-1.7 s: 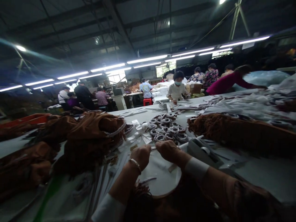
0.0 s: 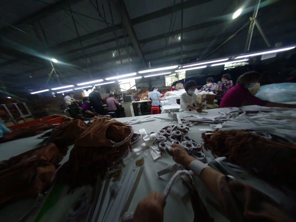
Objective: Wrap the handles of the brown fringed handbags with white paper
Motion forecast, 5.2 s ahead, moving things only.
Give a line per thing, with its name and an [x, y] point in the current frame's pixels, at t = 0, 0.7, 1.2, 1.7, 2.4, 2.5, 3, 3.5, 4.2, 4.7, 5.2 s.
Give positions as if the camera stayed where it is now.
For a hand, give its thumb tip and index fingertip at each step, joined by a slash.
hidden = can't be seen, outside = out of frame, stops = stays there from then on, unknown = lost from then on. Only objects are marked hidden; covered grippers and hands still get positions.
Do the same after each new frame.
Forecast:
coiled strap wrapped in white paper: [171, 150] [164, 196] [162, 202] [154, 191] [152, 190] [151, 196] [143, 206] [149, 198] [150, 196] [154, 195] hidden
white paper strip: hidden hidden hidden hidden hidden hidden hidden [163, 152] [164, 213] outside outside
right hand: [171, 154]/[169, 151] [165, 206]/[168, 204] [168, 206]/[162, 212] [157, 187]/[157, 191] [151, 191]/[152, 194] [157, 201]/[159, 202] [166, 168]/[169, 170] [174, 151]/[171, 148] outside [153, 208]/[158, 220] [151, 216]/[148, 212]

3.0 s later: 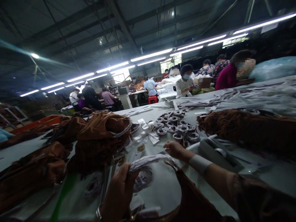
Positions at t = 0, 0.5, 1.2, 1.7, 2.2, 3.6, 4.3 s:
brown fringed handbag: [192, 207] [189, 200] outside outside outside outside outside
coiled strap wrapped in white paper: [142, 178] [147, 172] [148, 170] [151, 169] hidden [150, 175] [147, 179]
white paper strip: hidden [159, 136] [159, 179] [169, 212] [164, 210] [154, 185] [155, 184]
left hand: [135, 170]/[136, 171] [141, 164]/[140, 167] [144, 161]/[143, 166] [145, 166]/[144, 164] [145, 168]/[145, 166] [146, 168]/[151, 173] [145, 167]/[148, 176]
right hand: [163, 149]/[166, 151] [169, 133]/[166, 132] [154, 185]/[156, 187] [151, 178]/[155, 185] [149, 183]/[147, 181] [150, 189]/[152, 190] [159, 193]/[148, 176]

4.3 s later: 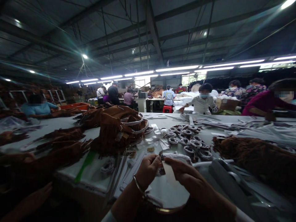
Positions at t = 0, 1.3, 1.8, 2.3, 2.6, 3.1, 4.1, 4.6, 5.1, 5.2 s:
brown fringed handbag: [187, 213] hidden [194, 215] [190, 215] [191, 216] [189, 221] [212, 220] [213, 217] [196, 219] outside
coiled strap wrapped in white paper: [162, 166] hidden [171, 172] [171, 177] [172, 177] [167, 180] [175, 169] [178, 168] [174, 167] [173, 167]
white paper strip: [169, 171] [179, 155] [172, 164] [168, 166] [167, 167] [165, 169] [174, 163] [176, 163] [172, 168] [173, 170]
right hand: [173, 175]/[165, 163] [178, 139]/[180, 150] [178, 162]/[173, 156] [162, 163]/[167, 171] [165, 164]/[168, 171] [169, 176]/[165, 169] unknown

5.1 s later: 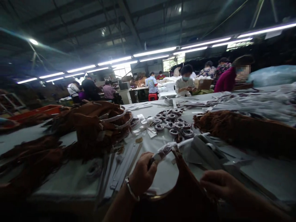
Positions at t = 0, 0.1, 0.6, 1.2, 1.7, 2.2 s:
brown fringed handbag: [180, 200] [176, 207] [167, 210] [169, 211] [165, 213] [171, 212]
coiled strap wrapped in white paper: [158, 156] [157, 156] [153, 157] [152, 155] hidden hidden
white paper strip: [156, 158] [157, 160] [158, 159] [161, 159] [154, 156] [152, 153]
left hand: [157, 161]/[157, 165] [157, 162]/[157, 167] [156, 166]/[158, 164] [155, 164]/[157, 162] [155, 158]/[155, 166] [156, 159]/[152, 158]
right hand: [201, 184]/[204, 192] [179, 174]/[181, 182] [156, 161]/[163, 169] [158, 162]/[165, 170] [155, 160]/[157, 165] [163, 163]/[163, 166]

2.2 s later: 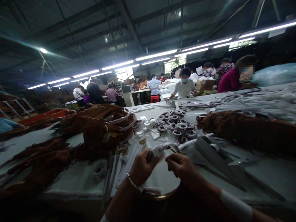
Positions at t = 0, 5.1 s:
left hand: [160, 158]/[156, 156] [145, 164]/[142, 162]
right hand: [167, 161]/[167, 164] [213, 198]/[207, 193]

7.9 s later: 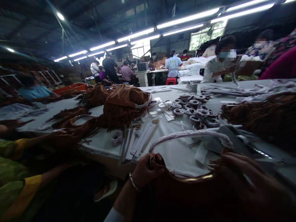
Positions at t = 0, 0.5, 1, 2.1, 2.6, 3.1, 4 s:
brown fringed handbag: [197, 197] [206, 198] [211, 201] [220, 208] [218, 206] [223, 214] [223, 219]
left hand: [166, 173]/[160, 163] [171, 181]/[161, 168] [172, 177]/[171, 166] [169, 174]/[171, 174] [177, 175]/[168, 168] [179, 182]/[176, 169] [174, 178]/[175, 176]
right hand: [215, 170]/[210, 160] [172, 176]/[164, 167] [167, 173]/[165, 173] [176, 173]/[180, 180] [175, 170]/[182, 180] [174, 168]/[172, 176] unknown

